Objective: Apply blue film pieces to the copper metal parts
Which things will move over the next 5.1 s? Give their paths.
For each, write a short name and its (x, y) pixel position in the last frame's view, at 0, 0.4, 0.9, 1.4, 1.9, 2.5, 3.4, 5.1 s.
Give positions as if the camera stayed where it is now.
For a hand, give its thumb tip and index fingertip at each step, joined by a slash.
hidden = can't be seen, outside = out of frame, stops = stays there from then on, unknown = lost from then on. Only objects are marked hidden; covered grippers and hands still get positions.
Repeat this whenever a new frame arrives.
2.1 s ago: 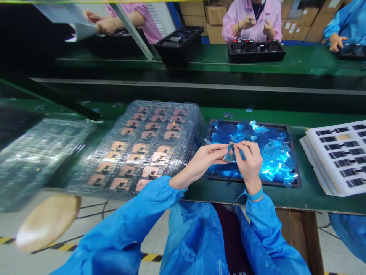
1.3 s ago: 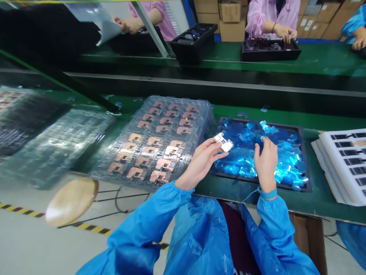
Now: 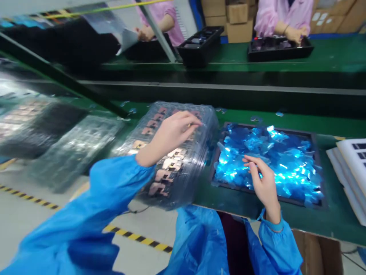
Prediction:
copper metal part: hidden hidden (276, 125) (249, 166) (247, 172) (238, 175) (231, 159) (187, 137)
blue film piece: hidden hidden (275, 125) (248, 165) (247, 171) (236, 179) (256, 160) hidden
left hand: (200, 126)/(205, 127) (292, 115)/(284, 112) (279, 131)/(275, 126) (247, 173)/(245, 167) (243, 175)/(242, 173) (238, 175)/(239, 171) (230, 160)/(227, 158) (294, 126)/(298, 123)
right hand: (251, 163)/(243, 159) (267, 174)/(261, 165) (288, 155)/(283, 149) (257, 162)/(253, 160) (244, 173)/(243, 169) (246, 171)/(240, 170) (268, 158)/(266, 155) (265, 175)/(258, 176)

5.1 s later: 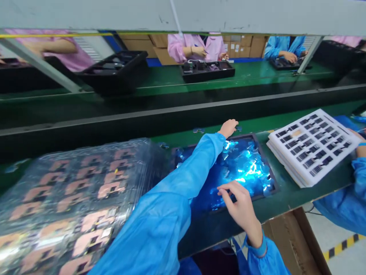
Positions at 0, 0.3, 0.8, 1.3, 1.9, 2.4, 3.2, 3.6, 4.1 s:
copper metal part: (237, 128) (234, 136) (218, 180) (204, 194) (188, 197) (183, 194) (115, 171) (117, 173) (118, 176)
blue film piece: hidden (234, 137) (218, 181) (203, 195) (191, 208) hidden hidden hidden hidden
left hand: (239, 132)/(241, 128) (235, 140)/(234, 140) (218, 187)/(217, 186) (204, 205)/(205, 193) (187, 203)/(188, 193) (181, 195)/(182, 189) (109, 167)/(118, 161) (159, 140)/(166, 139) unknown
right hand: (222, 190)/(217, 193) (245, 169)/(246, 161) (220, 183)/(218, 184) (210, 192)/(205, 194) (202, 216)/(195, 222) (221, 171)/(221, 163) (206, 195)/(202, 198) (214, 187)/(208, 192) (232, 185)/(225, 189)

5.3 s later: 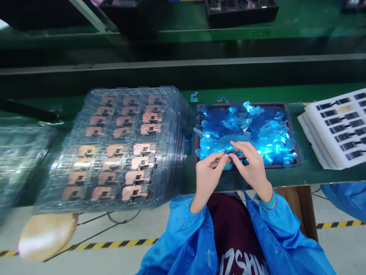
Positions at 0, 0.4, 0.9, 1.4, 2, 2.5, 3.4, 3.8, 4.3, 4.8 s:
copper metal part: (230, 158) (228, 160) (216, 149) (213, 145) (215, 148) (217, 151) (152, 103) (154, 108) stops
copper metal part: hidden hidden hidden hidden hidden hidden hidden hidden (246, 86) (231, 143)
blue film piece: (229, 162) (228, 163) (226, 155) hidden hidden hidden hidden hidden hidden hidden
blue film piece: hidden hidden hidden hidden hidden hidden hidden hidden (246, 86) (231, 143)
left hand: (229, 155)/(229, 156) (227, 161)/(227, 154) (213, 151)/(213, 145) (209, 147)/(208, 143) (215, 150)/(207, 146) (215, 153)/(206, 151) (150, 99)/(150, 96) (225, 90)/(230, 90) (247, 91)/(246, 91) (229, 152)/(230, 144)
right hand: (233, 153)/(227, 149) (229, 152)/(225, 154) (234, 155)/(230, 158) (247, 132)/(248, 129) (221, 147)/(224, 151) (226, 146)/(226, 157) (238, 145)/(228, 149) (243, 143)/(233, 150) (263, 144)/(251, 145) (231, 141)/(231, 141)

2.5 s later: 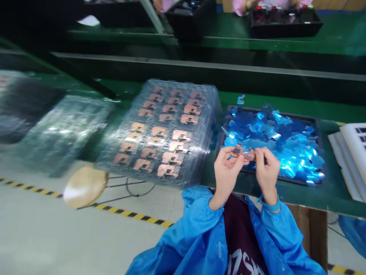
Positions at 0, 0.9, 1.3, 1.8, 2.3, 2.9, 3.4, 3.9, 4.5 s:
copper metal part: (243, 153) (195, 98) (195, 103) stops
copper metal part: hidden hidden hidden (284, 96) (272, 149) (257, 159) (260, 163) (249, 154) (240, 147)
blue film piece: hidden hidden hidden (280, 97) (262, 148) (248, 157) (252, 164) (249, 159) hidden
left hand: (247, 154)/(236, 150) (196, 96)/(198, 93) (259, 97)/(263, 98) (280, 101)/(279, 101) (259, 155)/(261, 148) (251, 166)/(243, 154) (253, 164)/(249, 164) (245, 153)/(246, 152) (244, 148)/(240, 151)
right hand: (256, 150)/(252, 160) (268, 151)/(256, 153) (273, 151)/(261, 155) (293, 155)/(280, 154) (264, 146)/(262, 146) (253, 155)/(252, 147) (256, 160)/(253, 154) (259, 168)/(254, 169) (250, 149)/(254, 140)

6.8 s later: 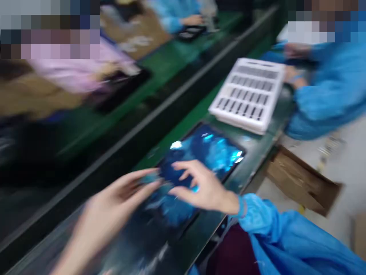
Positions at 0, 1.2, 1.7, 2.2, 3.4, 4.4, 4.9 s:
copper metal part: (157, 176) (164, 212) (158, 209) (150, 214) outside outside outside
copper metal part: hidden hidden hidden hidden hidden (148, 140) (140, 201)
blue film piece: hidden hidden hidden hidden hidden (160, 137) (165, 189)
left hand: (171, 185)/(165, 179) (160, 217)/(165, 206) (154, 213)/(154, 207) (143, 214)/(152, 210) outside (164, 141)/(163, 140) (168, 195)/(165, 197)
right hand: (166, 198)/(169, 173) (162, 205)/(157, 210) (172, 213)/(158, 227) (176, 169)/(174, 157) (169, 198)/(170, 203) (179, 164)/(179, 157) (169, 184)/(170, 188)

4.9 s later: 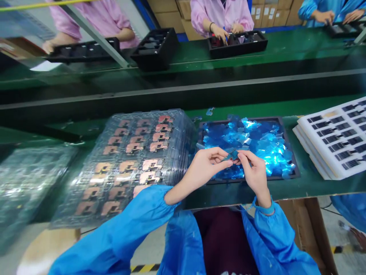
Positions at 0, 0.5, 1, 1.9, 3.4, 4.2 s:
copper metal part: (233, 155) (225, 162) (216, 163) (213, 163) (136, 138) (136, 138)
blue film piece: (233, 155) (224, 164) (219, 169) hidden hidden hidden
left hand: (235, 163)/(229, 161) (226, 170)/(223, 164) (215, 164)/(215, 158) (210, 164)/(208, 163) unknown
right hand: (239, 154)/(232, 156) (230, 163)/(223, 159) (229, 175)/(221, 176) (223, 160)/(221, 162) (246, 148)/(242, 146) (235, 141)/(227, 142)

